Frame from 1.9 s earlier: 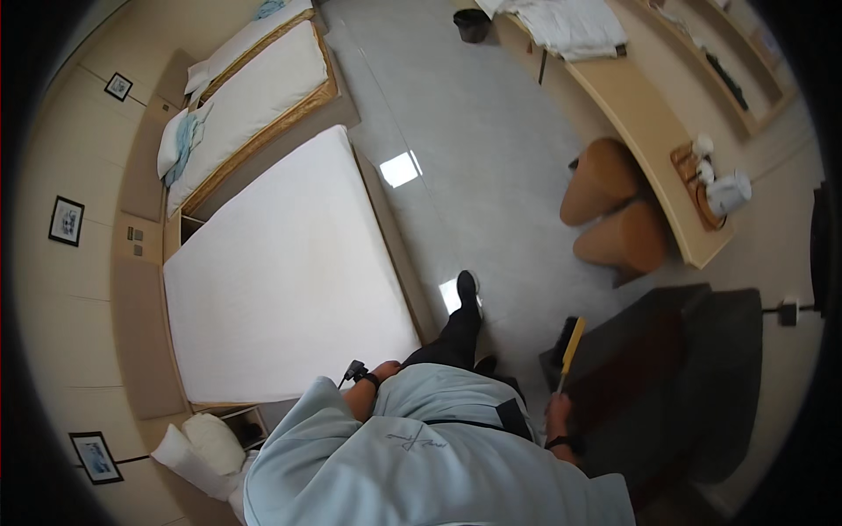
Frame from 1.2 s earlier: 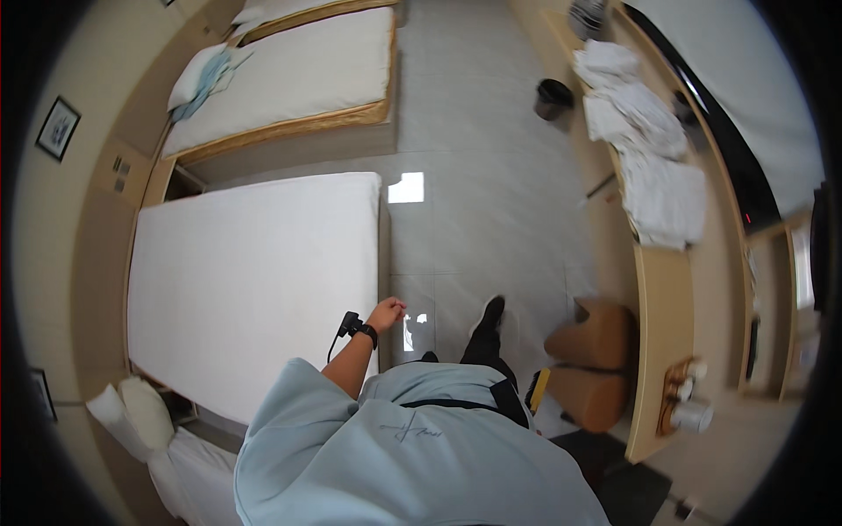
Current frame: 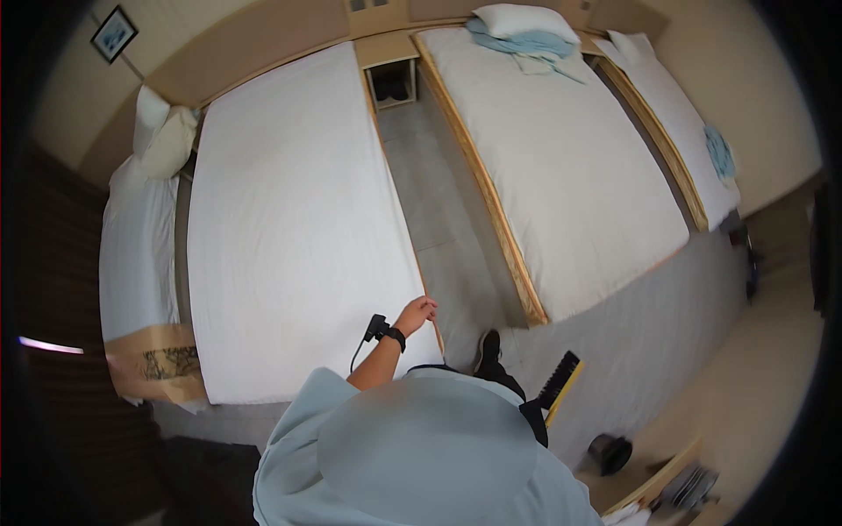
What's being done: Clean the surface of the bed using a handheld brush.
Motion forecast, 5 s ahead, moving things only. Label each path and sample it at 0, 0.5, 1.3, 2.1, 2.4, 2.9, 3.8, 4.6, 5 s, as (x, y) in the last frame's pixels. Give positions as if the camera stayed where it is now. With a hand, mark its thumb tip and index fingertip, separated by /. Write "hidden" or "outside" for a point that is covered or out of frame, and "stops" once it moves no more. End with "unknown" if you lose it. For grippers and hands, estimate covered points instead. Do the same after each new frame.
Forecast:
yellow handheld brush with black bristles: (560, 388) (582, 221) (340, 131) (308, 96) (309, 59) (318, 84) (337, 72) (340, 82) (284, 103)
left hand: (428, 309)/(433, 312) (416, 340)/(416, 339) (358, 200)/(363, 200) (416, 151)/(419, 155) (390, 124)/(395, 128) (376, 122)/(382, 127) (377, 135)/(381, 138) (407, 145)/(409, 146) (451, 145)/(454, 147)
right hand: (533, 436)/(533, 444) (588, 274)/(590, 279) (395, 124)/(400, 127) (337, 89)/(339, 91) (337, 52)/(339, 54) (349, 73)/(350, 75) (369, 61)/(371, 63) (379, 76)/(375, 76) (320, 92)/(316, 92)

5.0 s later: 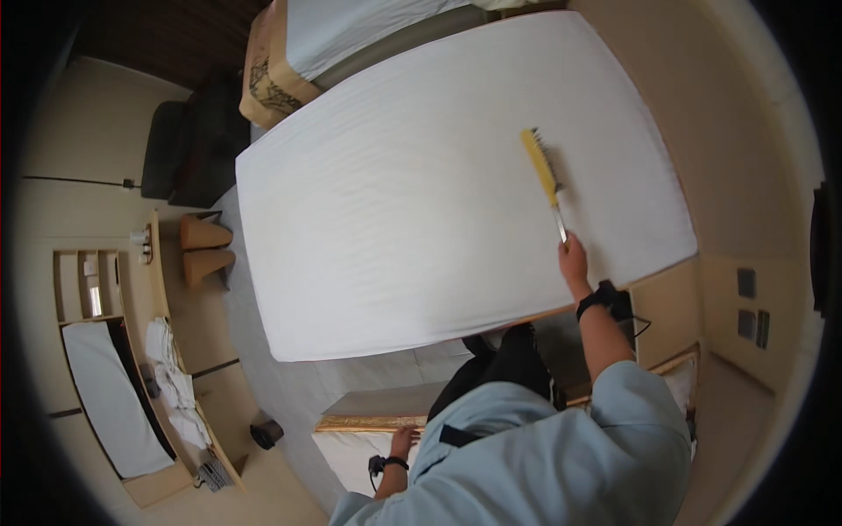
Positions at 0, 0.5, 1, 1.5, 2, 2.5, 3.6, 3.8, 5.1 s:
yellow handheld brush with black bristles: (545, 176) (400, 173) (345, 199) (292, 301) (303, 182) (265, 342) (304, 335) (340, 260) (261, 339)
left hand: (413, 429)/(418, 428) (433, 449)/(436, 447) (393, 430)/(399, 430) (395, 429)/(401, 430) (393, 426)/(399, 425) (390, 423)/(396, 422) (398, 432)/(402, 433) (398, 436)/(400, 438) (319, 442)/(324, 440)
right hand: (562, 243)/(567, 233) (432, 223)/(435, 220) (380, 243)/(384, 243) (329, 320)/(328, 315) (327, 216)/(330, 208) (303, 350)/(299, 344) (352, 362)/(347, 354) (374, 308)/(373, 296) (286, 362)/(287, 355)

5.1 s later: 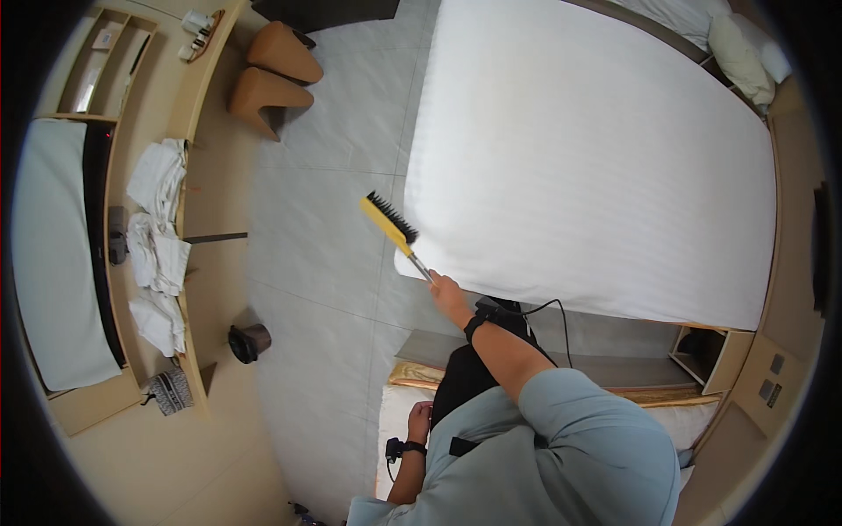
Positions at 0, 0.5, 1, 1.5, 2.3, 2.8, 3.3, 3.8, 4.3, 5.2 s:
yellow handheld brush with black bristles: (396, 230) (535, 132) (484, 140) (411, 150) (517, 146) (519, 75) (439, 25) (542, 30) outside outside
left hand: (427, 407)/(433, 405) (390, 390)/(394, 390) (370, 376)/(374, 375) (310, 345)/(316, 346) (278, 248)/(284, 251) (286, 147)/(291, 150) (292, 89)/(294, 94) (301, 55)/(304, 58) (315, 37)/(318, 42) (314, 24)/(317, 28)
right hand: (438, 282)/(438, 271) (521, 189)/(526, 182) (490, 209)/(494, 199) (418, 209)/(426, 200) (476, 189)/(482, 188) (478, 120)/(490, 120) (415, 64)/(425, 64) (506, 48)/(508, 52) (445, 10)/(449, 11) (487, 24)/(494, 27)

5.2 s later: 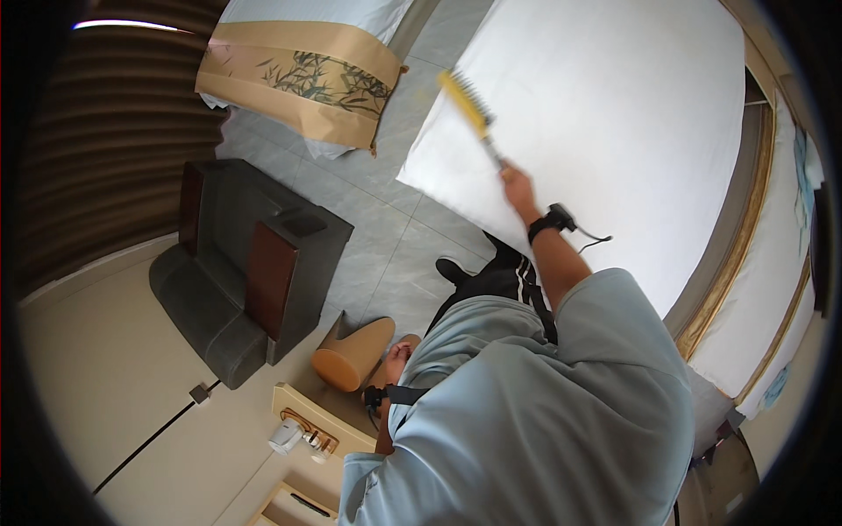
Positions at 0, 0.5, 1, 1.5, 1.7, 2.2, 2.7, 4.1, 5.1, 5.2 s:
yellow handheld brush with black bristles: (472, 112) (438, 197) (512, 84) (386, 227) (452, 133) (463, 178) (591, 111) (484, 280) (536, 245) (577, 201)
left hand: (404, 346)/(409, 344) (406, 344)/(410, 342) (407, 348)/(412, 346) (406, 344)/(411, 342) (409, 342)/(414, 340) (407, 336)/(411, 336) (407, 332)/(411, 331) (492, 417)/(495, 413) (555, 428)/(557, 423) (555, 428)/(557, 424)
right hand: (504, 173)/(502, 164) (493, 234)/(487, 224) (521, 139)/(523, 134) (441, 243)/(437, 239) (496, 187)/(494, 178) (510, 225)/(509, 217) (586, 173)/(589, 171) (536, 309)/(535, 298) (581, 286)/(578, 275) (604, 256)/(603, 246)

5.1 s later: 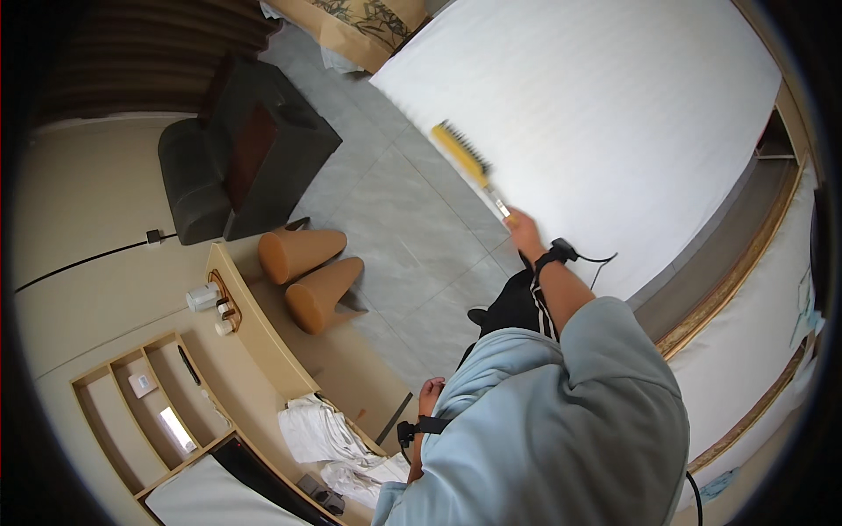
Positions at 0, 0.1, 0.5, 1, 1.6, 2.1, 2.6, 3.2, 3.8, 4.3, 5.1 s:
yellow handheld brush with black bristles: (468, 159) (523, 129) (557, 147) (592, 166) (490, 311) (685, 199) (553, 317) (627, 239) (633, 267) (704, 297) (693, 283)
left hand: (437, 382)/(443, 379) (437, 383)/(443, 380) (454, 390)/(459, 387) (463, 387)/(468, 384) (494, 449)/(496, 448) (524, 401)/(528, 396) (576, 409)/(576, 404) (564, 416)/(567, 413) outside outside outside/(624, 514)
right hand: (508, 220)/(510, 210) (543, 198)/(546, 189) (573, 215)/(576, 207) (600, 235)/(603, 227) (542, 340)/(541, 329) (670, 257)/(668, 260) (608, 327)/(603, 320) (658, 285)/(657, 283) (674, 307)/(672, 309) (719, 339)/(717, 343) (708, 330)/(705, 333)

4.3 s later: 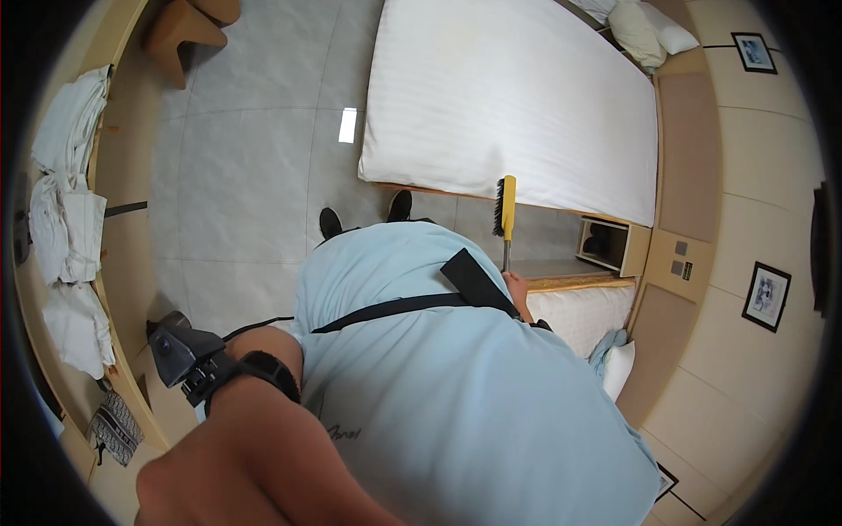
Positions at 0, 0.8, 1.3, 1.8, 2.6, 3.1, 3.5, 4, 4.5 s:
yellow handheld brush with black bristles: (507, 214) (498, 202) (493, 205) (519, 190) (519, 133) (372, 157) (509, 195) (524, 199) (580, 217)
left hand: outside/(505, 507) (423, 268)/(442, 216) (525, 294)/(532, 281) (489, 277)/(481, 264) (292, 309)/(294, 311) (289, 194)/(291, 200) (317, 168)/(318, 174) (379, 173)/(378, 178) (487, 175)/(485, 179)
right hand: (506, 272)/(501, 276) (493, 263)/(488, 266) (484, 264)/(481, 264) (498, 241)/(494, 243) (496, 183)/(492, 182) (420, 210)/(418, 204) (481, 245)/(479, 251) (512, 255)/(509, 259) (560, 261)/(552, 266)

